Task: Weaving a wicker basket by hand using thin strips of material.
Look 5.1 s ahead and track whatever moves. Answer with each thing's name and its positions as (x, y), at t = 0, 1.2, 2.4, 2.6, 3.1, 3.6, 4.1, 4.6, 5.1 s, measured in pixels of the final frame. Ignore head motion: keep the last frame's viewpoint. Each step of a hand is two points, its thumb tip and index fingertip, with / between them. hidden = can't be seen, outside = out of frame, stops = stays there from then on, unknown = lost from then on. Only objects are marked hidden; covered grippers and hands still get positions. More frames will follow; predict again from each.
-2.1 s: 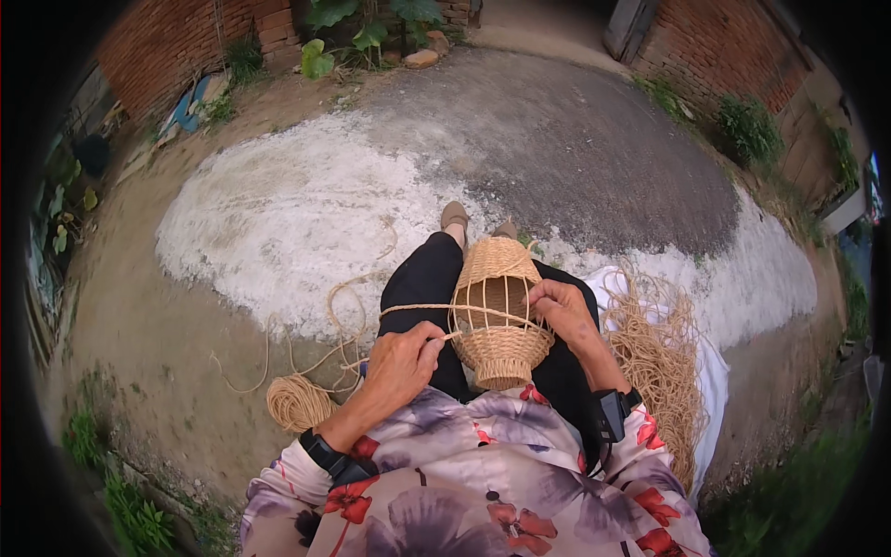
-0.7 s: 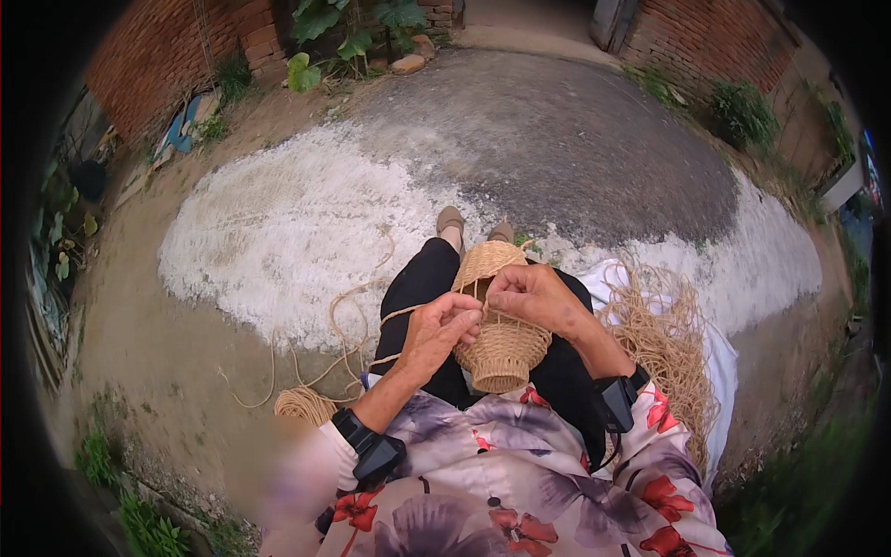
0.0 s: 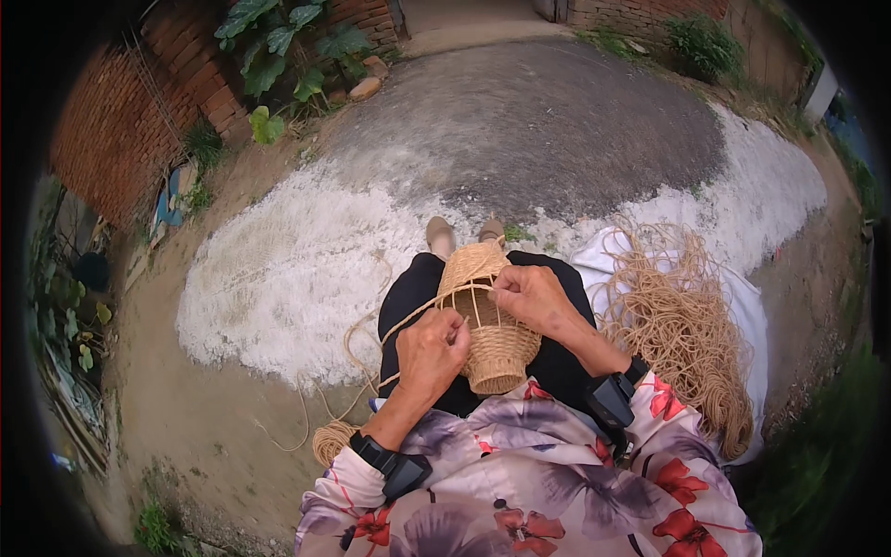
tan weaving cord: (429, 302) (452, 297) (455, 301) (453, 300) (447, 300) (449, 296) (450, 301) (449, 302) (424, 316)
left hand: (462, 328)/(457, 326) (473, 324)/(476, 315) (481, 333)/(482, 330) (482, 334)/(486, 327) (481, 333)/(488, 327) (483, 332)/(487, 324) (483, 332)/(489, 328) (478, 334)/(483, 328) (471, 340)/(480, 333)
right hand: (495, 295)/(501, 293) (522, 321)/(525, 323) (521, 330)/(515, 317) (521, 315)/(516, 303) (491, 319)/(494, 309) (496, 320)/(498, 316) (512, 321)/(505, 314) (499, 327)/(501, 321) (515, 336)/(514, 325)

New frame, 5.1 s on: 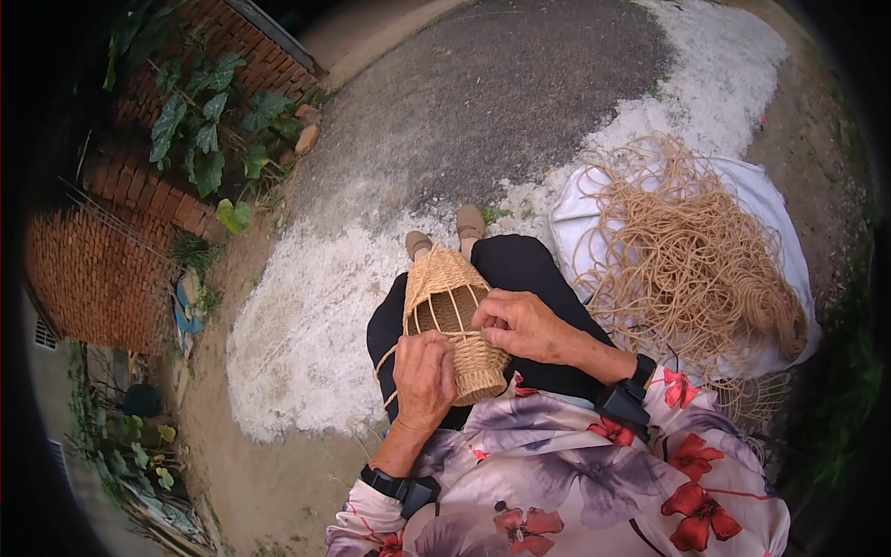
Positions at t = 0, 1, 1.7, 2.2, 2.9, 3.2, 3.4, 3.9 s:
tan weaving cord: (391, 351) (393, 350) (428, 324) (383, 347) (388, 324) (393, 325) (393, 325) (401, 327)
left hand: (446, 354)/(448, 347) (447, 351)/(448, 348) (420, 336)/(421, 320) (450, 315)/(451, 302) (436, 342)/(425, 325) (430, 349)/(426, 334) (429, 351)/(428, 338) (435, 363)/(435, 351)
right hand: (488, 335)/(482, 325) (473, 337)/(469, 330) (467, 337)/(470, 333) (471, 338)/(472, 334) (473, 339)/(465, 333) (478, 324)/(466, 320) (471, 318)/(467, 314) (482, 333)/(452, 317)

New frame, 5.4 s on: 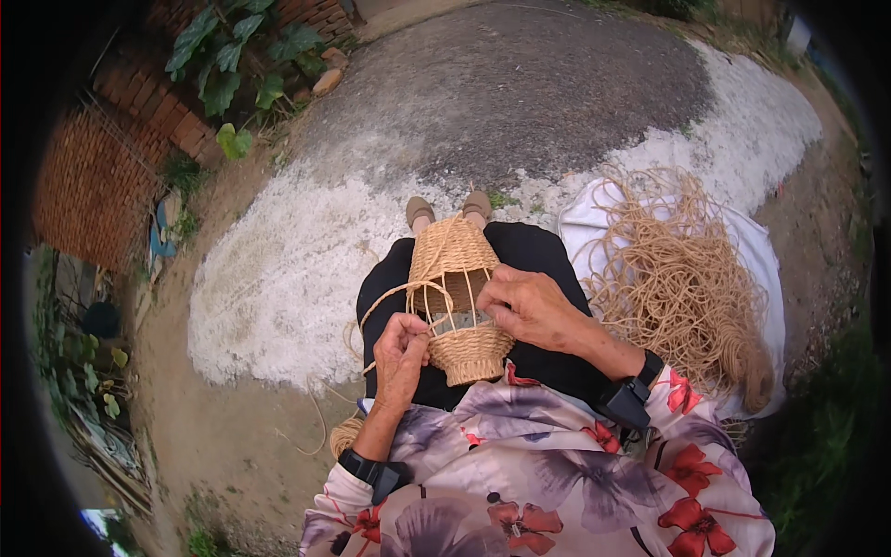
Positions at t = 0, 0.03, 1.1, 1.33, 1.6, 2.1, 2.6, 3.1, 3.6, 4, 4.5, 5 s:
left hand: (425, 331)/(424, 329) (425, 331)/(424, 330) (431, 329)/(432, 323) (433, 331)/(436, 322) (430, 333)/(433, 325) (429, 332)/(434, 324) (429, 332)/(433, 326) (429, 320)/(433, 303) (468, 327)/(480, 303) (468, 323)/(480, 302) (469, 326)/(479, 303) (473, 341)/(479, 312)
right hand: (498, 311)/(491, 307) (497, 309)/(491, 307) (499, 325)/(503, 318) (497, 321)/(498, 318) (499, 323)/(500, 319) (493, 319)/(495, 320) (497, 322)/(496, 320) (504, 330)/(498, 321) (502, 324)/(504, 315) (494, 333)/(499, 324) stops

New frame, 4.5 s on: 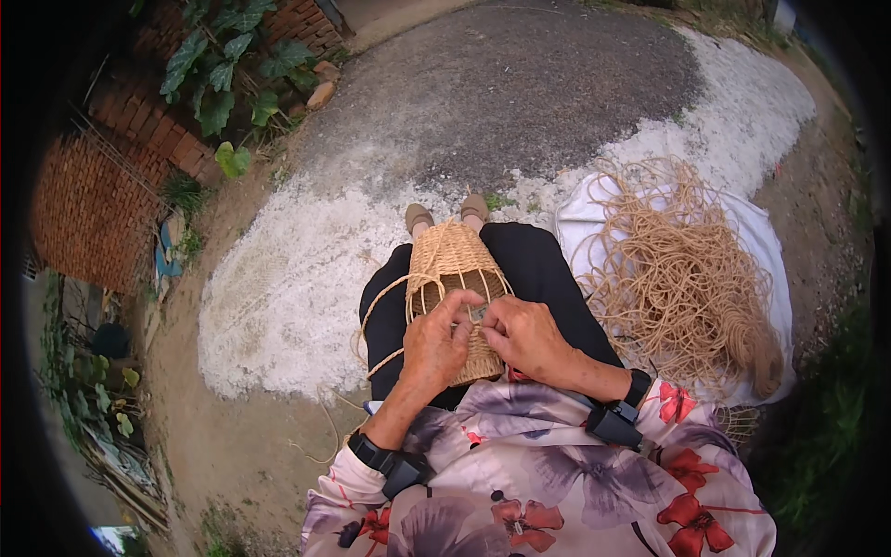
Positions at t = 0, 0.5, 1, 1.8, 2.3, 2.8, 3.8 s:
left hand: (467, 326)/(475, 303) (472, 341)/(476, 312) (470, 338)/(473, 313) (425, 313)/(419, 298) (415, 339)/(412, 345) (427, 335)/(426, 323) (419, 331)/(418, 346)
right hand: (490, 332)/(495, 327) (494, 332)/(498, 323) (518, 321)/(523, 312) (493, 330)/(508, 323) (498, 328)/(509, 326) (501, 331)/(510, 330) (486, 321)/(480, 321)

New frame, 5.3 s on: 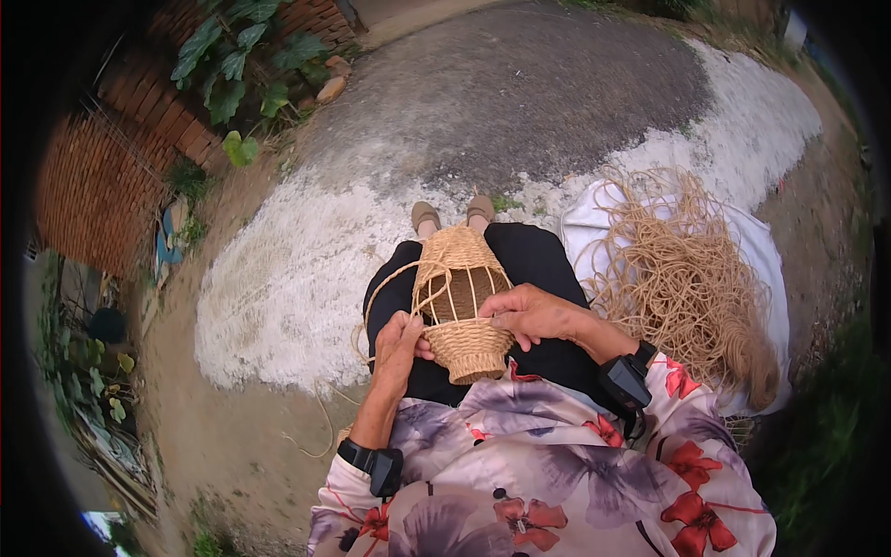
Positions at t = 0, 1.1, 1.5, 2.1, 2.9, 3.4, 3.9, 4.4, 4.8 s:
left hand: (418, 316)/(420, 333) (418, 316)/(418, 333) (415, 315)/(410, 309) (488, 315)/(489, 305) (485, 322)/(486, 313) (482, 323)/(484, 317) (480, 322)/(483, 315) (428, 314)/(423, 314) (415, 317)/(410, 327)
right hand: (492, 324)/(479, 325) (500, 311)/(499, 306) stops

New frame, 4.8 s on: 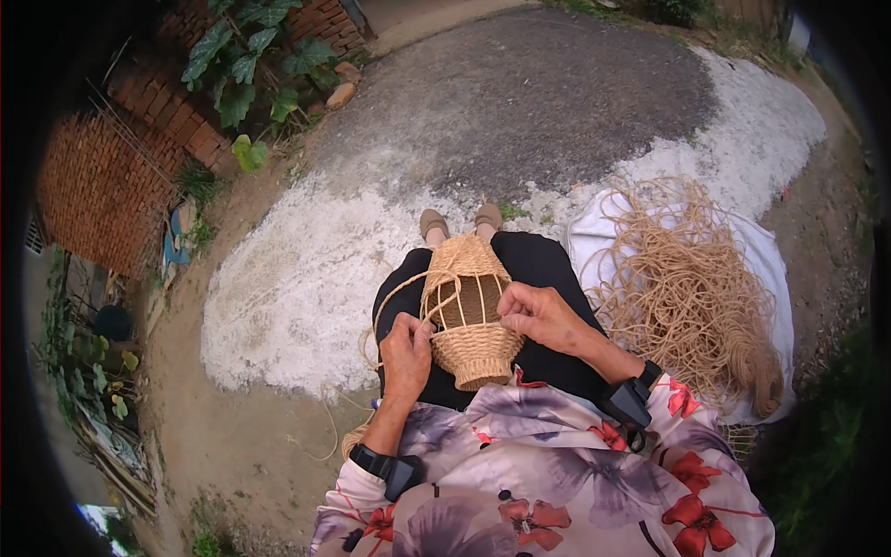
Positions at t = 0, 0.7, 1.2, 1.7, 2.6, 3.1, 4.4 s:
tan weaving cord: (419, 276) (422, 277) (449, 306) (409, 283) (407, 287) (419, 287) (497, 368)
left hand: (424, 323)/(419, 333) (422, 320)/(421, 333) (441, 313)/(438, 325) (443, 320)/(440, 307) (458, 300)/(458, 292) (450, 332)/(447, 316) (454, 387)/(462, 388)
right hand: (506, 320)/(507, 317) (497, 323)/(497, 332) (513, 332)/(512, 329) (487, 343)/(468, 329) (491, 347)/(473, 332) (477, 269)/(484, 261) (687, 321)/(689, 331)

